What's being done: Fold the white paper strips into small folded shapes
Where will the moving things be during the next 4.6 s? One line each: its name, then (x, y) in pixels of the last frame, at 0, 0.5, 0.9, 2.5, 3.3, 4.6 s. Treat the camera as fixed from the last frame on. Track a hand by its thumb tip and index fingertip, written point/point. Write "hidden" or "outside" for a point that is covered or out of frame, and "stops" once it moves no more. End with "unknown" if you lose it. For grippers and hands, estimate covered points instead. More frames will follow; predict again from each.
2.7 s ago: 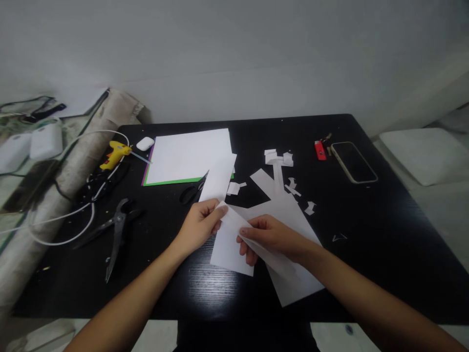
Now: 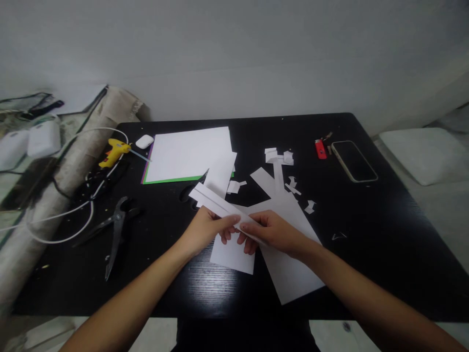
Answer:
long folded white paper strip: (229, 214) (221, 208) (217, 206) (224, 215) (275, 251) (273, 254)
right hand: (236, 225)/(239, 239) (238, 221)/(239, 237) (239, 220)/(240, 231) (269, 191)/(265, 187) (253, 209)/(254, 209) (242, 225)/(243, 221)

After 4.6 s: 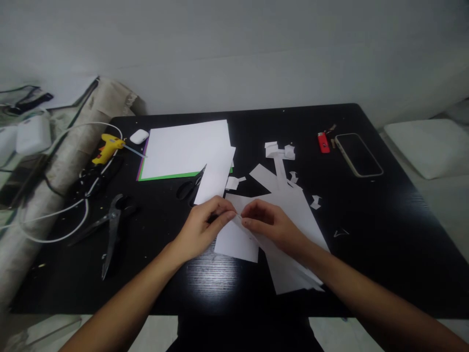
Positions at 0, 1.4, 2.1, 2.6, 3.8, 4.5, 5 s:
long folded white paper strip: (273, 252) (217, 252) (215, 254) (214, 256) stops
left hand: (233, 213)/(235, 215) (241, 214)/(242, 224) (240, 216)/(240, 229) (240, 215)/(238, 225) (242, 219)/(237, 227) (242, 217)/(236, 226) (240, 213)/(234, 223)

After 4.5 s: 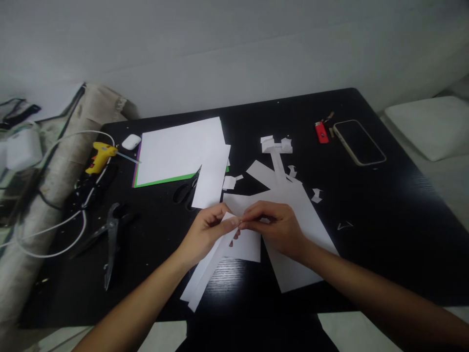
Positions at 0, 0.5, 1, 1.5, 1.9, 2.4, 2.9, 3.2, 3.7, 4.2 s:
right hand: (239, 225)/(243, 222) (238, 223)/(239, 217) (238, 223)/(241, 219) (240, 222)/(243, 222) (241, 221)/(244, 225) (244, 217)/(246, 222) (241, 220)/(246, 228) (243, 215)/(248, 226) (243, 213)/(248, 224) (240, 214)/(252, 228)

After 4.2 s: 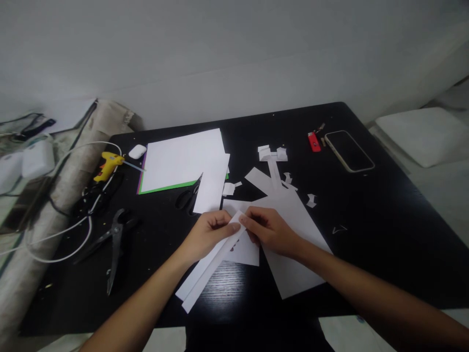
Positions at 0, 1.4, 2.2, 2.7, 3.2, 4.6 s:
long folded white paper strip: (213, 260) (217, 251) (217, 251) (217, 250) (216, 251) (214, 263)
left hand: (239, 224)/(232, 233) (240, 224)/(237, 233) (240, 223)/(237, 232) (240, 224)/(237, 233) (240, 226)/(240, 235) (240, 233)/(239, 240)

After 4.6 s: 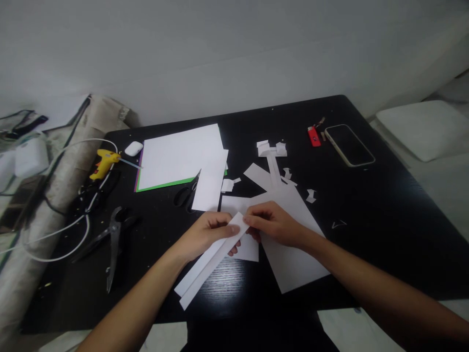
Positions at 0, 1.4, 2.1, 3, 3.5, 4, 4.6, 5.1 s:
long folded white paper strip: (213, 259) (216, 251) (217, 244) (223, 233) (234, 181) (228, 202) (251, 206) (251, 206)
left hand: (240, 229)/(238, 236) (242, 230)/(241, 241) (239, 223)/(240, 238) (236, 224)/(236, 238) (196, 184)/(213, 192) (233, 212)/(232, 220) (233, 219)/(235, 208) (234, 219)/(237, 210)
right hand: (241, 221)/(252, 233) (235, 220)/(246, 231) (239, 211)/(250, 224) (240, 209)/(249, 218) (248, 198)/(256, 196) (234, 226)/(237, 216) (240, 214)/(240, 209) (243, 211)/(243, 202)

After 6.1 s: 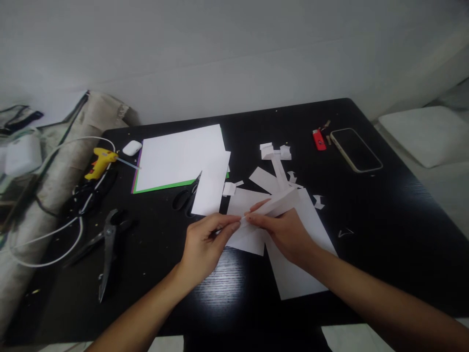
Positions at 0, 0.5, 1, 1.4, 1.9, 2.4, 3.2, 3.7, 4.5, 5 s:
long folded white paper strip: (256, 213) (255, 213) (254, 215) (252, 219) (247, 225) (247, 225) (235, 219) (228, 225) (227, 224) (224, 223)
left hand: (238, 224)/(241, 221) (236, 223)/(241, 220) (236, 222)/(240, 220) (240, 225)/(242, 228) (243, 226)/(240, 234) (240, 226)/(239, 233) (234, 224)/(239, 217) (233, 225)/(240, 220) (230, 222)/(240, 217) (232, 224)/(242, 214)
right hand: (246, 215)/(253, 208) (247, 214)/(252, 208) (244, 217)/(250, 209) (244, 215)/(249, 210) (245, 212)/(246, 211) (252, 202)/(253, 200) (246, 216)/(254, 213) (241, 218)/(246, 215) (245, 214)/(245, 210) (245, 212)/(250, 207)

